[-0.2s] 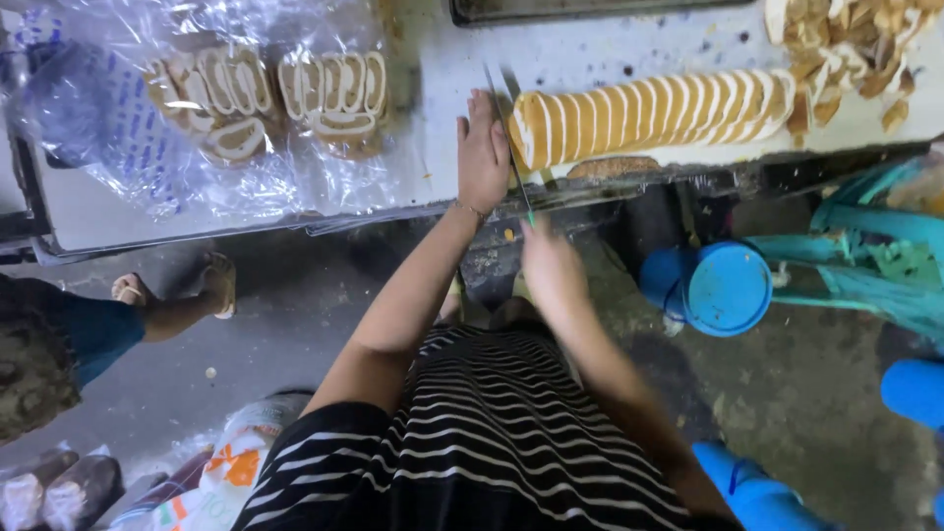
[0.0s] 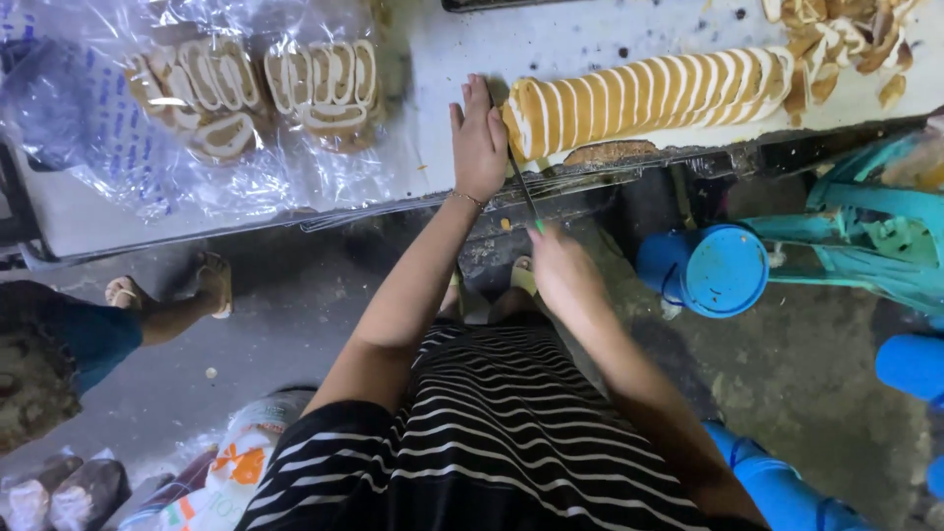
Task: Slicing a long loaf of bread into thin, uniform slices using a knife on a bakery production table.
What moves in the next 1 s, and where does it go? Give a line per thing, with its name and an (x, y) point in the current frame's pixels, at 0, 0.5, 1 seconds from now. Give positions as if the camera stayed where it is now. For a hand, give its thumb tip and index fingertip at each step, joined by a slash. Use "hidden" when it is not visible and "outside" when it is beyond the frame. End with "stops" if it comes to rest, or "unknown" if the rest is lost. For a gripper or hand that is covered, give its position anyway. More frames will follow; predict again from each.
long knife with green handle: (519, 177) (523, 198) (526, 217)
right hand: (530, 232)/(537, 240) (537, 253)/(546, 262) (549, 279)/(547, 282)

